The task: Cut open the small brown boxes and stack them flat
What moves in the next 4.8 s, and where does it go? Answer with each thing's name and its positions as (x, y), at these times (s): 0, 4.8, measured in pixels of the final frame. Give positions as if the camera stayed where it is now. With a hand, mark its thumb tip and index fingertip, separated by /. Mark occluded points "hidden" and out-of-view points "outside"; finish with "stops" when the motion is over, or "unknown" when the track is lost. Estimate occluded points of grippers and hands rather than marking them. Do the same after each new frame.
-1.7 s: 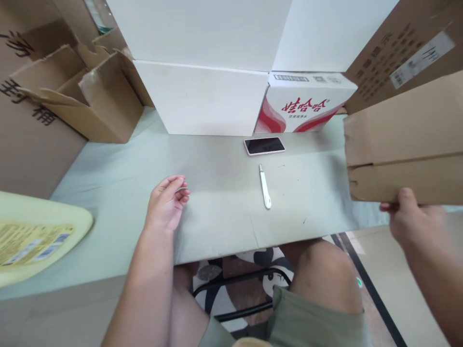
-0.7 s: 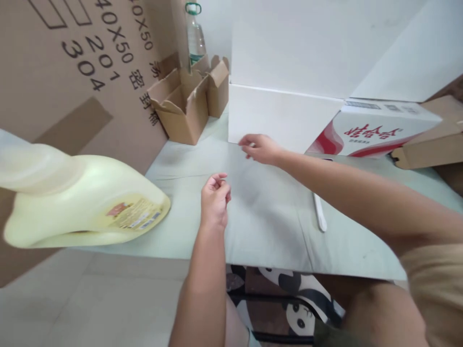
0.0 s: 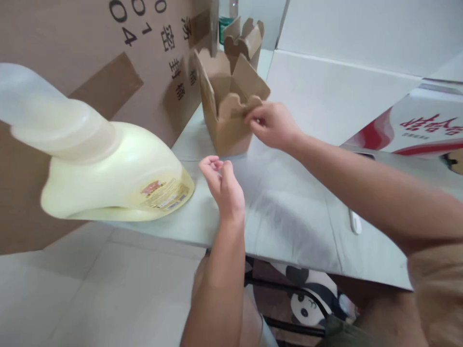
small brown taped box: (229, 108) (322, 199)
left hand: (227, 163)/(220, 162) (312, 171)/(327, 163)

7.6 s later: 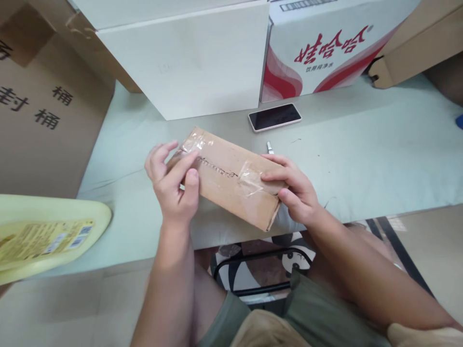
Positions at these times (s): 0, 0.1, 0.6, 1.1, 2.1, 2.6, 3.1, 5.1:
small brown taped box: (231, 179) (233, 179) (207, 164) (237, 166) (221, 187) (223, 186) (223, 182) (231, 182)
white utility knife: (271, 149) (271, 149) (271, 149) (271, 149) (271, 149) (267, 161) (318, 218) (312, 256)
left hand: (194, 169)/(199, 153) (194, 169)/(204, 155) (140, 163)/(160, 157) (220, 191)/(218, 209) (188, 173)/(183, 158) (188, 171)/(184, 157) (187, 171)/(183, 156) (192, 172)/(191, 156)
right hand: (275, 194)/(260, 183) (279, 194)/(265, 173) (264, 199)/(239, 178) (282, 187)/(262, 178) (273, 185)/(258, 175) (273, 176)/(263, 166) (312, 238)/(304, 245) (292, 232)/(288, 254)

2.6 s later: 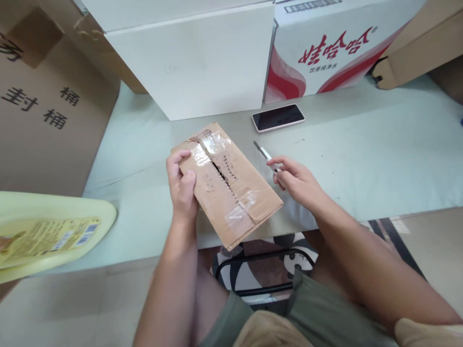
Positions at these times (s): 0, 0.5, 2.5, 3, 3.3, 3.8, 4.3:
small brown taped box: (227, 185) (228, 181) (235, 182) (236, 182) (236, 182) (234, 182) (235, 176)
white utility knife: (271, 161) (328, 215) (321, 252) (336, 262) (363, 230) (264, 165) hidden
right hand: (277, 175)/(267, 165) (321, 235)/(312, 243) (298, 230)/(295, 251) (309, 241)/(304, 260) (379, 228)/(348, 236) (273, 185)/(260, 174) (281, 215)/(260, 162)

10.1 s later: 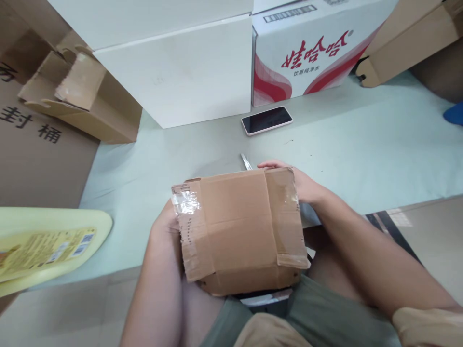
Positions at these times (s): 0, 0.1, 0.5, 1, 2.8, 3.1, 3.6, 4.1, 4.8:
small brown taped box: (239, 229) (242, 226) (242, 219) (249, 211) (365, 12) stops
small brown taped box: (93, 100) (93, 100) (93, 100) (93, 100) (93, 100) (93, 100) (93, 100) (127, 130) (197, 189)
left hand: (202, 191)/(198, 188) (201, 191)/(197, 189) (203, 188)/(200, 189) (180, 168)/(202, 181) (167, 168)/(176, 169) (151, 173)/(164, 175) (114, 184)/(133, 185) (113, 178)/(130, 182) (71, 189)/(85, 176)
right hand: (270, 203)/(255, 170) (269, 193)/(264, 175) (271, 161)/(278, 170) (275, 157)/(271, 161) (393, 46)/(392, 63) (332, 111)/(328, 112) (182, 142)/(178, 144) unknown

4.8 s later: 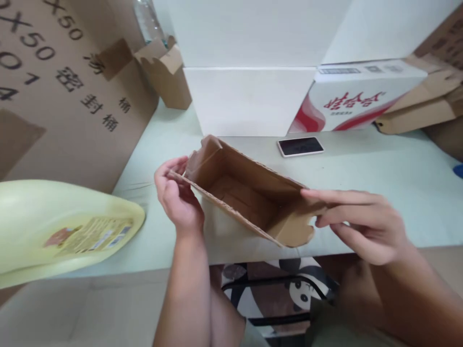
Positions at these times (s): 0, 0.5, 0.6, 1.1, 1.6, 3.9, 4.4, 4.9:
small brown taped box: (246, 196) (260, 198) (263, 199) (262, 188) (261, 194) (263, 198) (238, 197) (273, 179)
left hand: (169, 175)/(175, 166) (210, 172)/(209, 183) (211, 169)/(207, 181) (219, 167)/(218, 179) (232, 171)/(229, 158) (231, 172)/(234, 163) unknown
right hand: (327, 217)/(317, 230) (338, 216)/(335, 218) (337, 216)/(332, 205) (311, 200)/(344, 168) (322, 211)/(308, 189) (317, 212)/(307, 198) (305, 215)/(281, 196) (316, 223)/(315, 181)

